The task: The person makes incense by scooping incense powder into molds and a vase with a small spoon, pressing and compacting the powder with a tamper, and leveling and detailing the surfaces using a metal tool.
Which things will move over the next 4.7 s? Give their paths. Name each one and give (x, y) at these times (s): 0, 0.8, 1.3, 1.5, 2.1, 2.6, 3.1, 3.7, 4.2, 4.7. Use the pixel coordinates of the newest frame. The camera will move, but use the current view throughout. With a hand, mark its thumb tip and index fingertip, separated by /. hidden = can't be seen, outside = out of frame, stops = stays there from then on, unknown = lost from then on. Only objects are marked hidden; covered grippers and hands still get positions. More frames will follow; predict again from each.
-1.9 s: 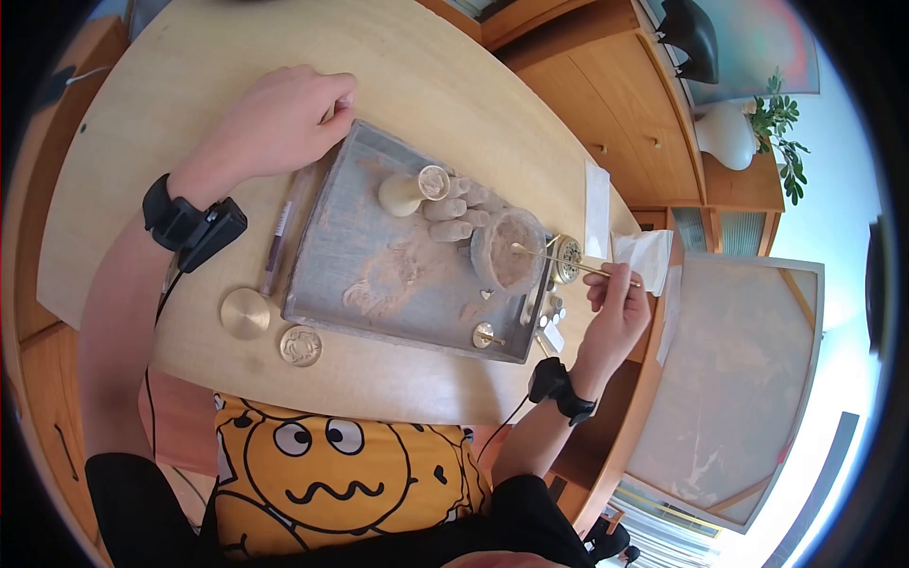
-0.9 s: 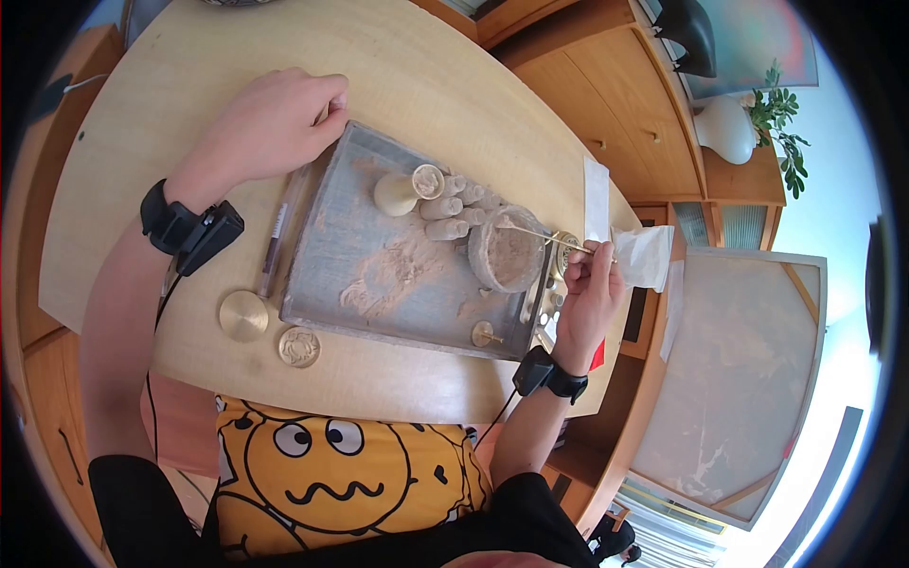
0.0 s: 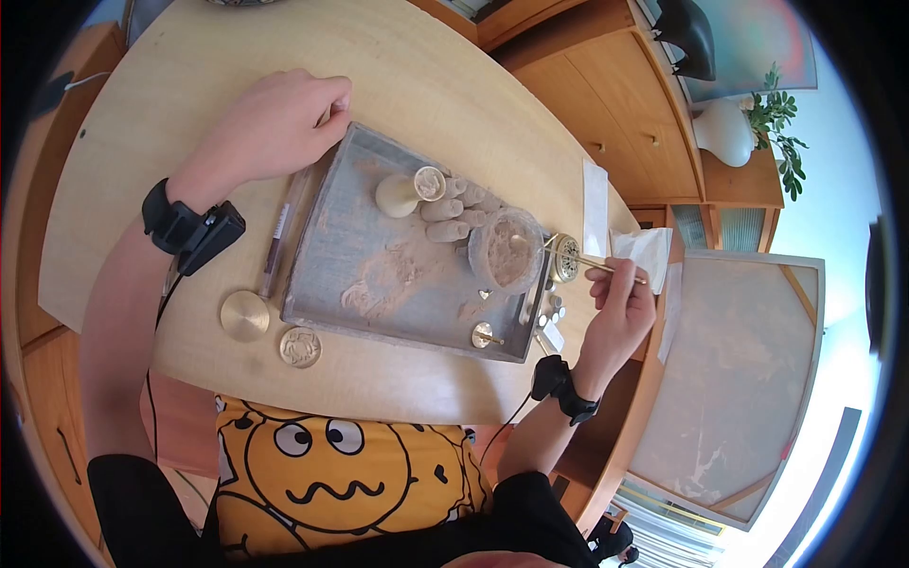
long thin brass spoon: (578, 258) (552, 260) (541, 242) (542, 242) (570, 267) (549, 266) (542, 224) (541, 222) (562, 252) (544, 267)
right hand: (625, 261)/(605, 262) (604, 261)/(578, 261) (597, 238)/(568, 243) (594, 236)/(571, 241) (614, 267)/(593, 270) (596, 266)/(572, 268) (603, 223)/(574, 226) (592, 212)/(567, 221) (615, 260)/(594, 262) (589, 265)/(566, 269)

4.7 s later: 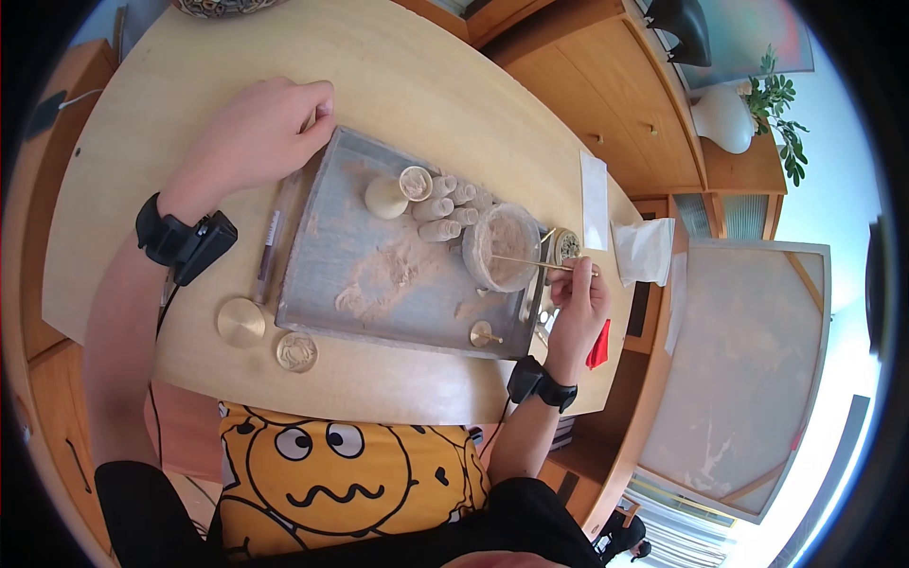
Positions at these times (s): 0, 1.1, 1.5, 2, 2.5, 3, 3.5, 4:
long thin brass spoon: (541, 264) (558, 214) (575, 231) (539, 262) (555, 235) (546, 206) (547, 198) (560, 268)
right hand: (588, 260)/(564, 266) (614, 207)/(590, 217) (627, 229)/(606, 234) (587, 255)/(562, 264) (611, 236)/(585, 239) (601, 199)/(576, 208) (597, 182)/(578, 193) (609, 263)/(587, 268)

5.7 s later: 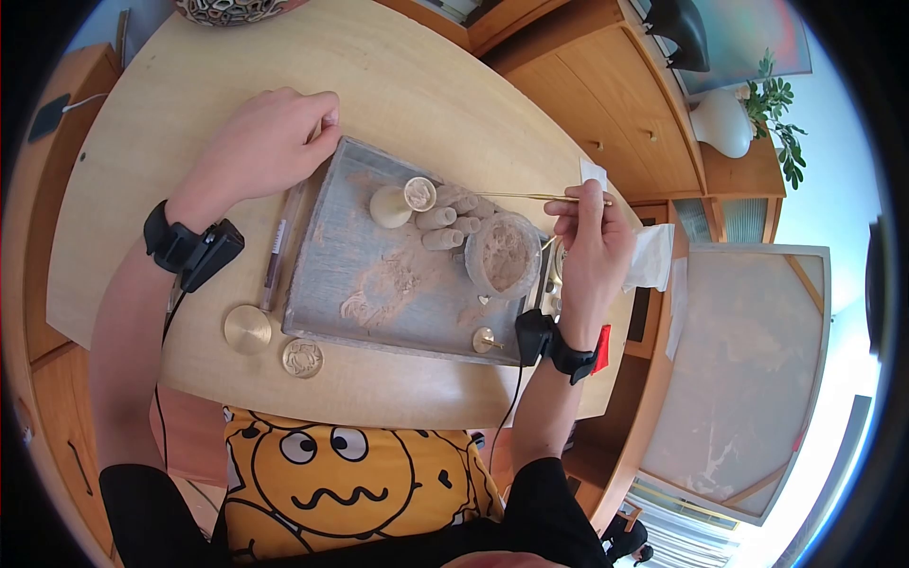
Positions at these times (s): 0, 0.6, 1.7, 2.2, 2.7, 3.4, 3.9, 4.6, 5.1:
long thin brass spoon: (531, 196) (569, 246) (540, 238) (543, 240) (568, 265) (544, 259) (539, 246) (567, 261) (542, 266)
right hand: (592, 181)/(564, 197) (626, 240)/(602, 248) (605, 226)/(576, 235) (602, 227)/(577, 237) (617, 261)/(595, 266) (601, 257)/(575, 261) (600, 242)/(570, 248) (623, 272)/(603, 269) (588, 262)/(563, 269)

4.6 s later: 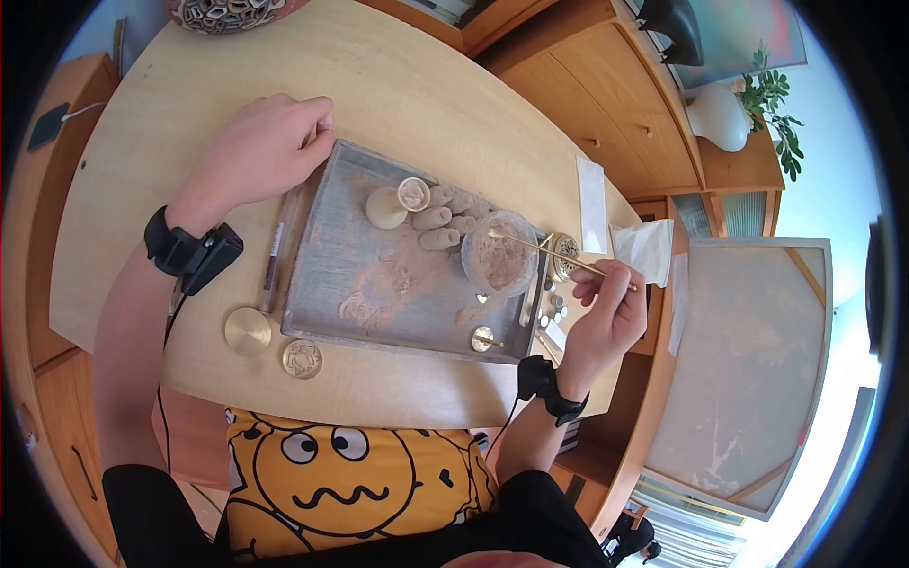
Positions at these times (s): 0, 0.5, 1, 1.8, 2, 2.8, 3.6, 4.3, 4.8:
long thin brass spoon: (561, 257) (538, 263) (545, 252) (527, 218) (527, 223) (538, 257) (540, 224) (535, 226) (542, 255)
right hand: (619, 266)/(598, 264) (584, 258)/(560, 265) (598, 250)/(574, 253) (582, 212)/(559, 219) (585, 224)/(567, 227) (587, 248)/(563, 255) (600, 219)/(573, 226) (591, 226)/(570, 226) (591, 255)/(569, 260)

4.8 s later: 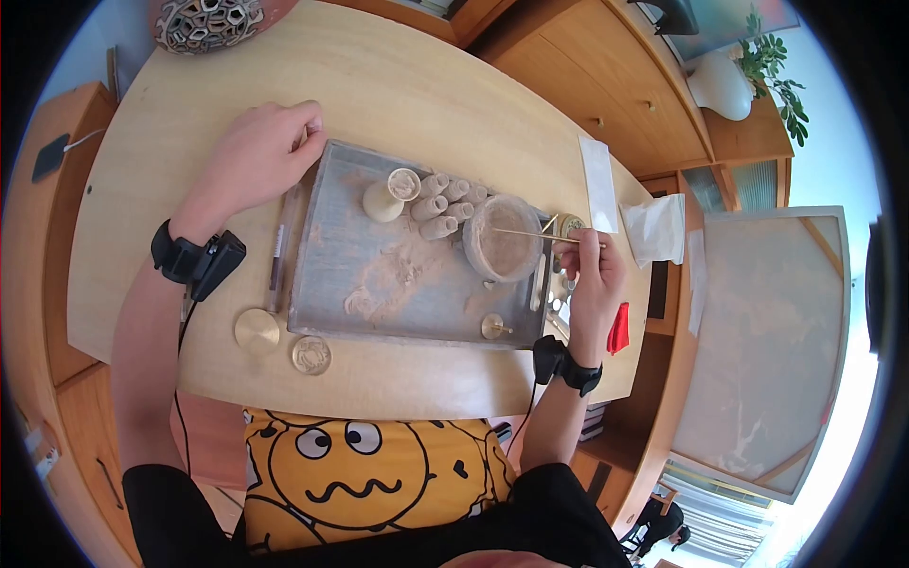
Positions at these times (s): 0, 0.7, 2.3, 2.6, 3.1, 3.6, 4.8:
long thin brass spoon: (545, 237) (547, 219) (542, 246) (545, 222) (524, 196) (545, 206) (536, 205)
right hand: (595, 233)/(574, 240) (607, 210)/(581, 218) (591, 232)/(569, 243) (603, 207)/(577, 219) (577, 170)/(555, 189) (595, 189)/(578, 203) (593, 183)/(567, 201)

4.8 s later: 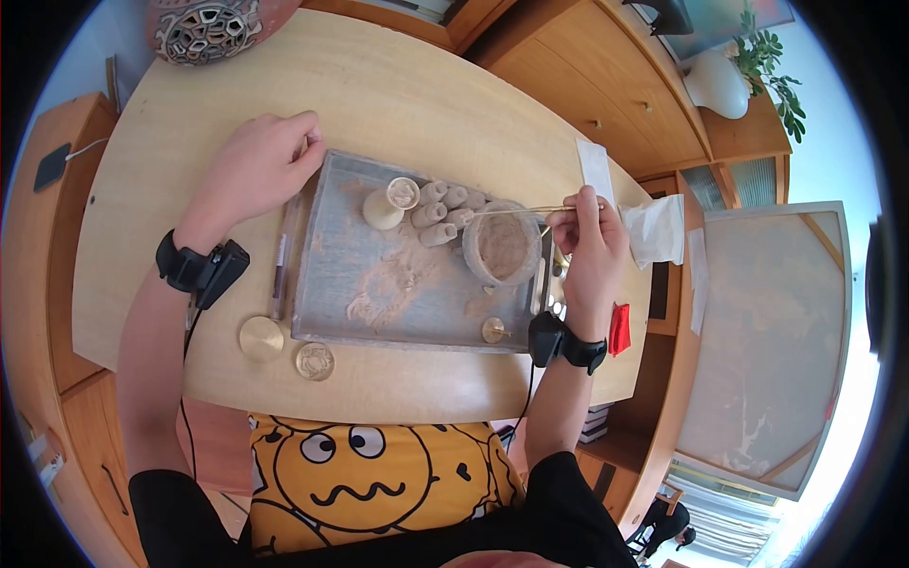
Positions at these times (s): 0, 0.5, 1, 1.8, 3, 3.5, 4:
long thin brass spoon: (534, 210) (526, 194) (564, 248) (546, 220) (546, 246) (547, 217) (587, 248)
right hand: (590, 188)/(564, 206) (562, 171)/(548, 190) (610, 231)/(594, 244) (603, 205)/(576, 220) (596, 232)/(574, 241) (594, 200)/(571, 213) (618, 237)/(616, 246)

